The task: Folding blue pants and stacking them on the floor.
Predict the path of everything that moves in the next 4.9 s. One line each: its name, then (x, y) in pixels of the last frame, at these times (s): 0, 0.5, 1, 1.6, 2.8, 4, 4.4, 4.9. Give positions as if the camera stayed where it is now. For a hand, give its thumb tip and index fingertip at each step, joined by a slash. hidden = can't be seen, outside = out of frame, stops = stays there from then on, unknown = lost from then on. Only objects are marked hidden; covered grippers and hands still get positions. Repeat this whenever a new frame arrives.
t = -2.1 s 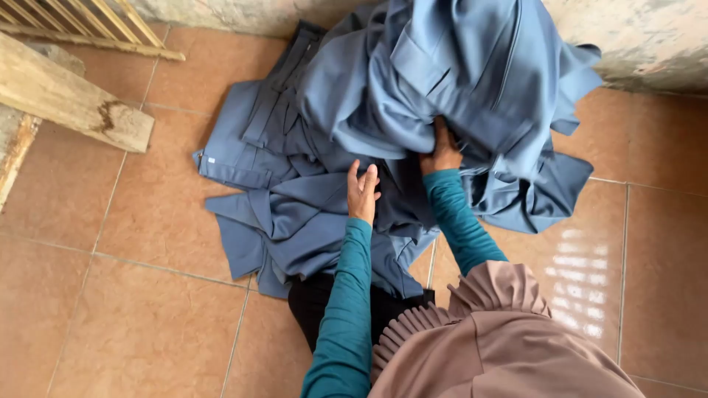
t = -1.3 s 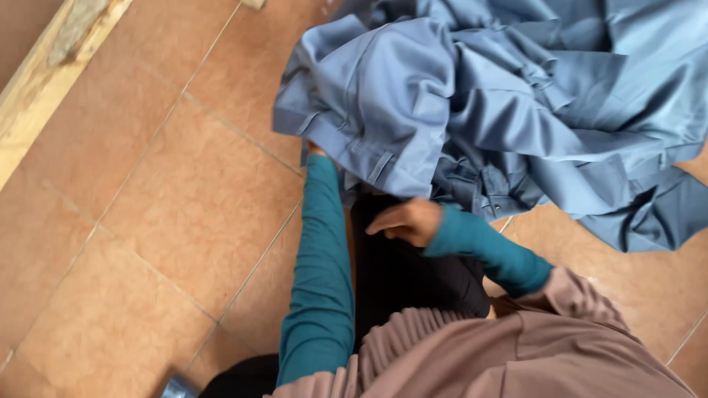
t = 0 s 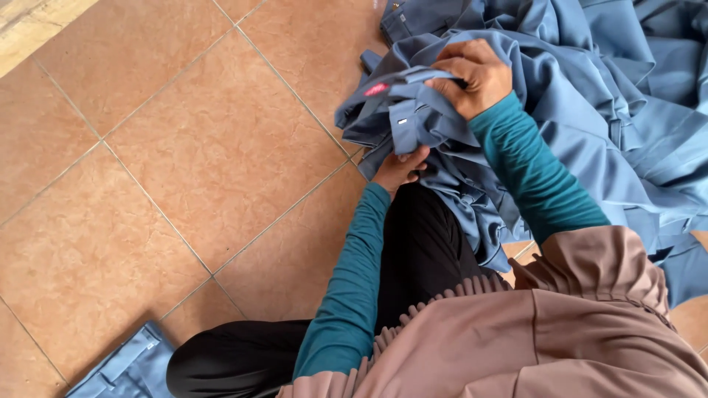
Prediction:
blue pants: (509, 105) (451, 130) (423, 141) (281, 195) (214, 223) (152, 226) (228, 233) (220, 234)
left hand: (426, 149)/(426, 150) (275, 158)/(291, 159) (264, 192)/(259, 197) (132, 319)/(144, 327) (122, 274)/(144, 265) (44, 301)/(54, 283) (108, 345)/(136, 346) (256, 247)/(239, 233)
right hand: (426, 79)/(432, 67) (296, 141)/(290, 134) (346, 218)/(333, 186) (242, 264)/(215, 258) (326, 186)/(310, 191) (308, 131)/(303, 122) (336, 263)/(330, 260) (349, 188)/(362, 167)

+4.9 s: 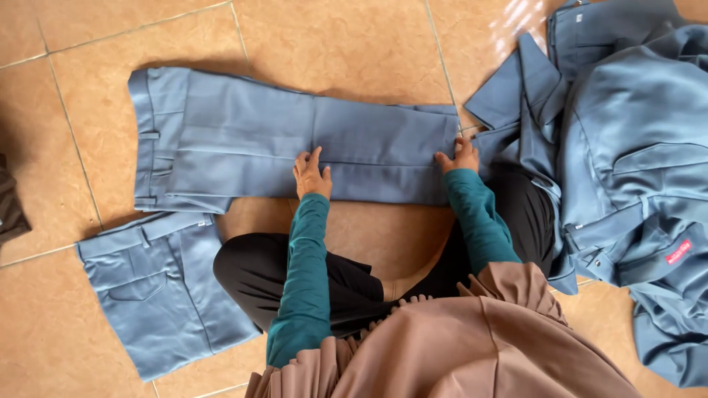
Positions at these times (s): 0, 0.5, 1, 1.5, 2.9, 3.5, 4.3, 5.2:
blue pants: (299, 142) (302, 143) (297, 143) (347, 142) (305, 136) (302, 132) (344, 138) (371, 146)
left hand: (328, 169)/(320, 149) (329, 172)/(320, 151) (328, 173)/(316, 152) (407, 158)/(398, 143) (362, 139)/(354, 117) (357, 138)/(348, 117) (387, 177)/(365, 161) (321, 169)/(313, 164)
right hand: (436, 154)/(458, 140) (454, 131)/(464, 129) (432, 164)/(454, 159) (527, 115)/(537, 77) (358, 137)/(362, 112) (407, 154)/(419, 129) (485, 136)/(486, 117) (381, 179)/(378, 167)

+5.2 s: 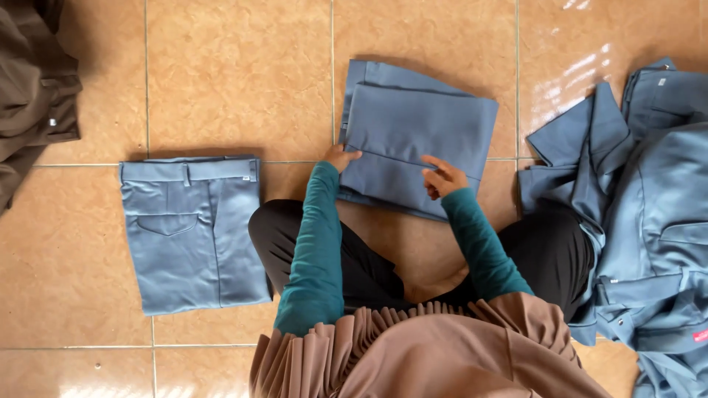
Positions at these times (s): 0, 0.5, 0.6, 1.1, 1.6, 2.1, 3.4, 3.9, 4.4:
blue pants: (415, 142) (414, 132) (408, 134) (406, 141) (406, 141) (403, 157) (410, 139) (412, 144) (418, 143)
left hand: (361, 151)/(353, 145) (397, 153)/(395, 131) (393, 150)/(384, 131) (375, 145)/(367, 123) (364, 147)/(346, 127) (363, 181)/(336, 174) (371, 175)/(354, 188) (367, 154)/(343, 153) (379, 139)/(356, 143)
right hand: (423, 172)/(423, 160) (396, 148)/(402, 127) (406, 159)/(415, 139) (401, 131)/(414, 105) (428, 147)/(446, 123) (415, 231)/(428, 183) (447, 198)/(460, 185) (458, 178)/(468, 174) (459, 154)/(471, 148)

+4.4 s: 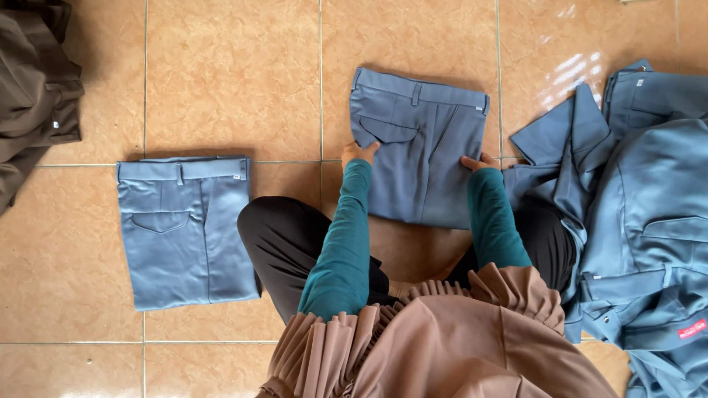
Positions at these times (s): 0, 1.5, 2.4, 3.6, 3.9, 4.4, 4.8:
blue pants: (418, 147) (181, 214) (174, 232) (186, 228) stops
left hand: (379, 142)/(356, 147) (123, 228)/(112, 232) (210, 196)/(184, 186) (227, 189)/(204, 177) (239, 178)/(216, 163) (310, 152)/(295, 131) (471, 160)/(470, 134)
right hand: (460, 158)/(472, 152) (225, 212)/(246, 187) (230, 179)/(218, 160) (230, 183)/(217, 160) (241, 175)/(232, 150) (313, 151)/(316, 124) (474, 160)/(497, 141)

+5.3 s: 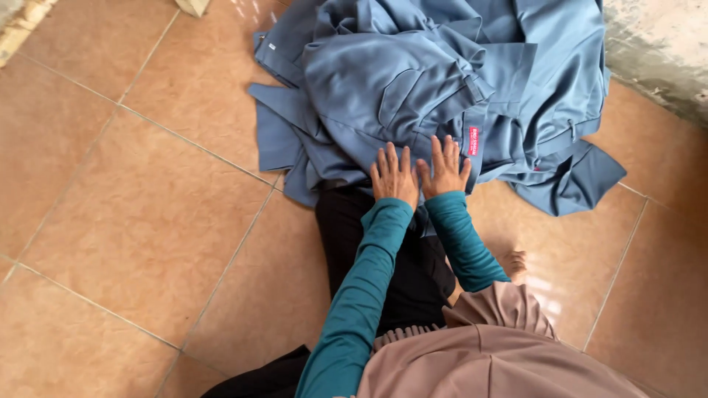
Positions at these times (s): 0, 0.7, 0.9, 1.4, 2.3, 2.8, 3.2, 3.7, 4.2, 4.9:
blue pants: (415, 99) (371, 93) (348, 100) (335, 107) (319, 134) (253, 221) (241, 227) (181, 293) (206, 278) (171, 306)
left hand: (414, 168)/(406, 147) (301, 171)/(301, 158) (240, 218)/(225, 208) (271, 275)/(249, 250) (233, 250)/(239, 252) outside (196, 309)/(224, 315) outside (206, 293)/(182, 289) (214, 279)/(191, 274)
right hand: (419, 162)/(434, 137) (403, 105)/(419, 70) (271, 116)/(281, 68) (281, 227)/(267, 211) (253, 263)/(235, 243) (269, 273)/(232, 272) (259, 280)/(226, 276) (279, 285)/(242, 279) (304, 195)/(300, 168) (254, 198)/(252, 184)

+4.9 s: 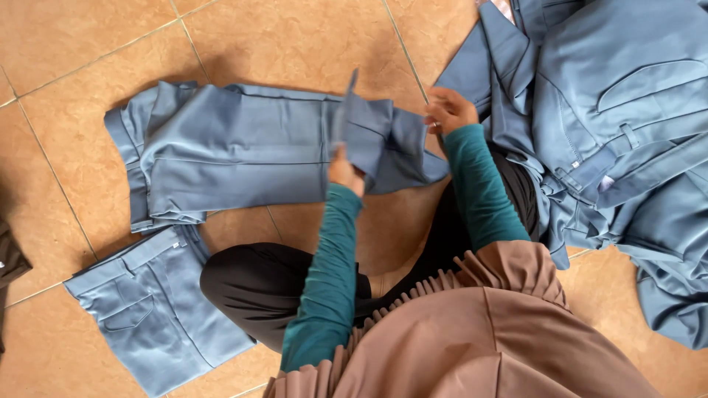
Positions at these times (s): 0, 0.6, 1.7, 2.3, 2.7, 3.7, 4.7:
blue pants: (277, 146) (258, 146) (317, 145) (318, 141) (316, 138) (307, 137) (309, 137)
left hand: (349, 150)/(329, 131) (257, 186)/(275, 180) (328, 101)/(326, 94) (329, 82)/(326, 84) (347, 124)/(344, 108) (300, 136)/(309, 148) (347, 148)/(329, 131)
right hand: (426, 105)/(432, 90) (393, 163)/(400, 160) (475, 120)/(496, 123) (487, 114)/(493, 117) (478, 125)/(497, 105) (322, 140)/(336, 99) (458, 130)/(478, 122)

